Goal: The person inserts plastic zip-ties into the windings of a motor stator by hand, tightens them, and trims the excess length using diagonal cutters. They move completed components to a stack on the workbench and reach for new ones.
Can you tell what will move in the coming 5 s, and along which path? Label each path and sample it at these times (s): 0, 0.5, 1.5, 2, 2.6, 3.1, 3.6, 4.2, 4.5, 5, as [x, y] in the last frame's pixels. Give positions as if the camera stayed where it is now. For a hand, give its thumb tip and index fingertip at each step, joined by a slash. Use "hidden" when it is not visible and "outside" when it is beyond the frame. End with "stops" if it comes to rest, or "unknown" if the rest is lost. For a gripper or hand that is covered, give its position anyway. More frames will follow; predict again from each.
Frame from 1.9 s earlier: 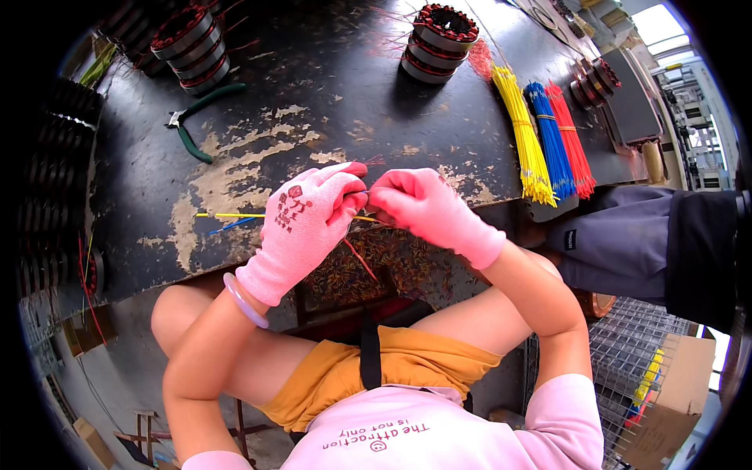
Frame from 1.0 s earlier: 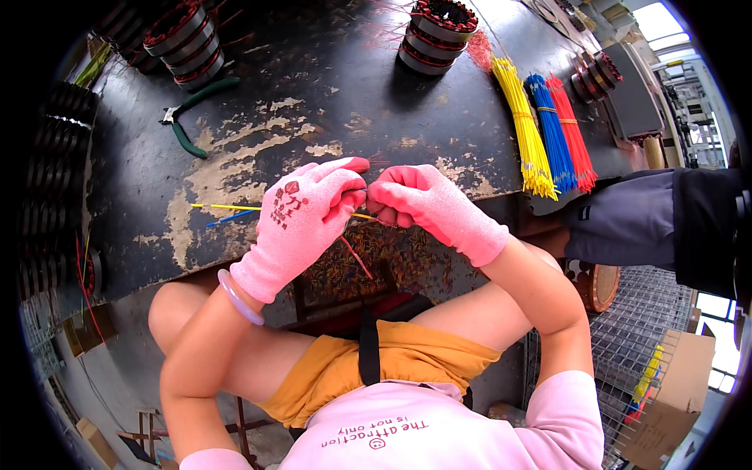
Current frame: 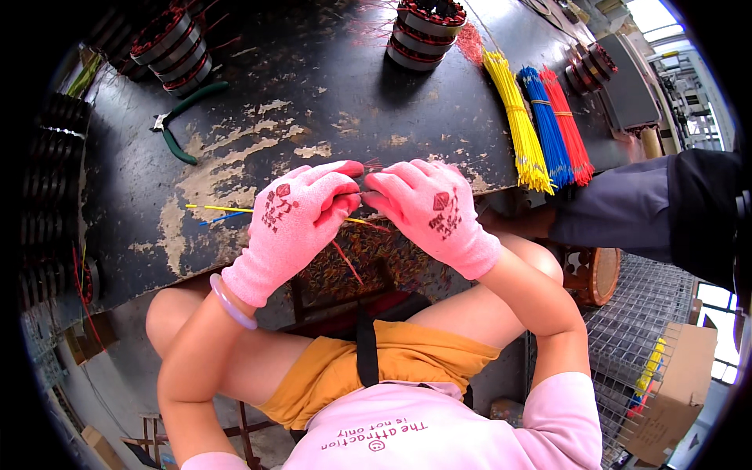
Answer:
red lead wire: hidden hidden hidden hidden [561, 127] [576, 148] [181, 226] [241, 229] [221, 217] [223, 214]
left hand: [349, 200]/[348, 191] [341, 199]/[343, 185] [303, 192]/[321, 166] [308, 190]/[325, 166] [306, 190]/[323, 165] [314, 192]/[331, 166] [356, 211]/[385, 184] [318, 170]/[314, 150] [306, 185]/[308, 168] [303, 178]/[304, 155]
right hand: [366, 204]/[376, 182] [364, 194]/[367, 195] [565, 159]/[574, 164] [564, 161]/[575, 164] [579, 156]/[579, 154] [598, 196]/[596, 203] [448, 208]/[446, 204] [334, 174]/[327, 170] [346, 177]/[339, 171] [329, 193]/[323, 181]

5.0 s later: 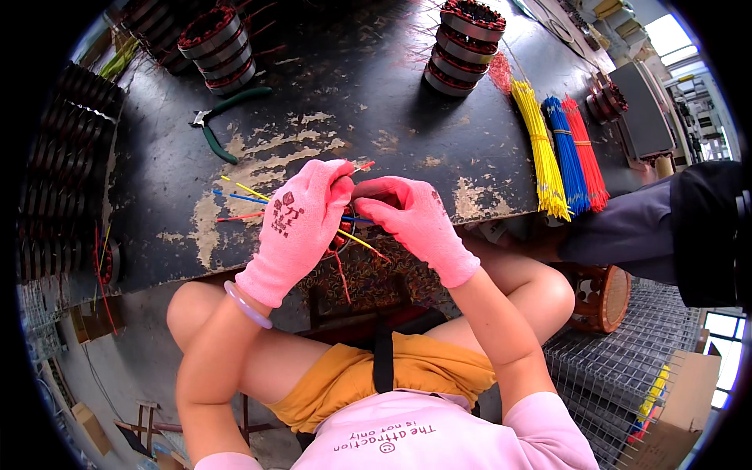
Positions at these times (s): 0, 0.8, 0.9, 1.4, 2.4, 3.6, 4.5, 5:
red lead wire: [262, 215] [263, 214] [266, 216] [278, 208] [282, 207] [283, 209] [279, 212] [278, 213]
left hand: [342, 189]/[345, 168] [350, 202]/[355, 188] [353, 203]/[356, 189] [365, 214]/[364, 202] [362, 213]/[365, 203] stops
right hand: [365, 206]/[358, 194] [379, 191]/[375, 181] [382, 191]/[377, 181] [382, 196]/[381, 185] [390, 219]/[386, 199] [391, 207]/[399, 195] [435, 224]/[444, 232] [389, 211]/[382, 223]

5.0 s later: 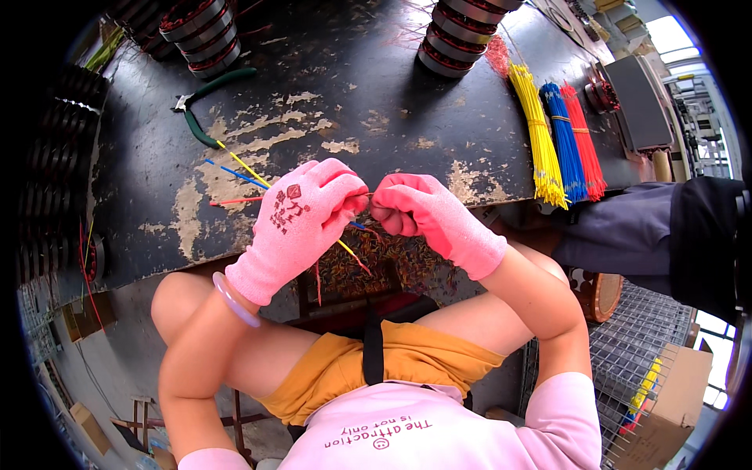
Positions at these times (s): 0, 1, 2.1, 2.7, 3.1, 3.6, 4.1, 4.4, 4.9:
motor stator with colored lead wires: hidden [304, 213] [323, 210] [265, 175] stops
red lead wire: [261, 199] [288, 201] hidden [261, 159] [266, 155] [261, 156] [255, 171] stops
green-handled diagonal cutters: [197, 103] [197, 103] [183, 111] [377, 182] [360, 175] [351, 170] [373, 168] [352, 191] [345, 181]
left hand: [350, 203]/[353, 192] [300, 213]/[315, 159] [334, 244]/[319, 161] [272, 208]/[263, 127] [266, 210]/[266, 126] [265, 209]/[265, 124] [270, 210]/[255, 125] [268, 207]/[257, 126] [274, 207]/[258, 127]
right hand: [379, 196]/[372, 208] [369, 196]/[370, 178] [208, 138]/[239, 82] [397, 189]/[375, 210] [376, 178]/[368, 208] [368, 165]/[361, 197] [387, 158]/[367, 194] [391, 170]/[354, 228] [376, 156]/[346, 215]

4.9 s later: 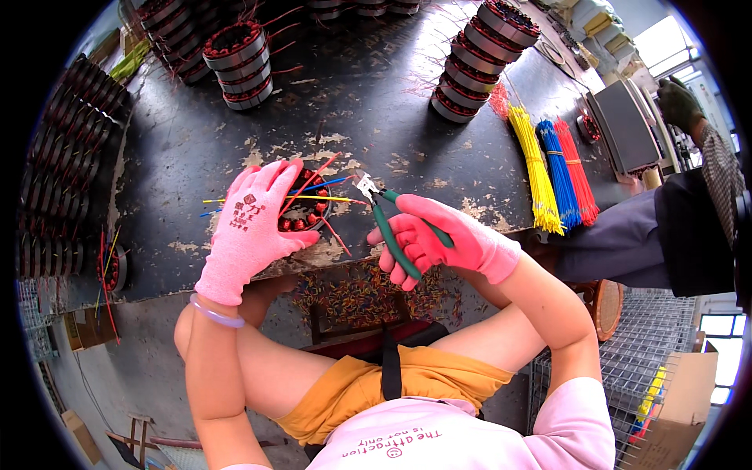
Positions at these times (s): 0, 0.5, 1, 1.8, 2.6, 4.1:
motor stator with colored lead wires: [300, 203] [299, 199] [298, 201] [287, 201] [290, 198] [257, 211]
red lead wire: [289, 203] [287, 210] [287, 220] [272, 224] [283, 225] [254, 238]
green-handled diagonal cutters: [389, 213] [401, 201] [385, 210] [398, 223] [379, 212] [334, 222]
left hand: [306, 236]/[294, 162] [310, 233]/[285, 162] [308, 232]/[285, 162] [284, 233]/[259, 166] [306, 227]/[268, 168] [281, 237]/[230, 187]
right hand: [403, 193]/[374, 244] [408, 187]/[388, 222] [393, 213]/[383, 237] [410, 219]/[385, 250] [381, 206]/[372, 237] [346, 205]/[337, 244]

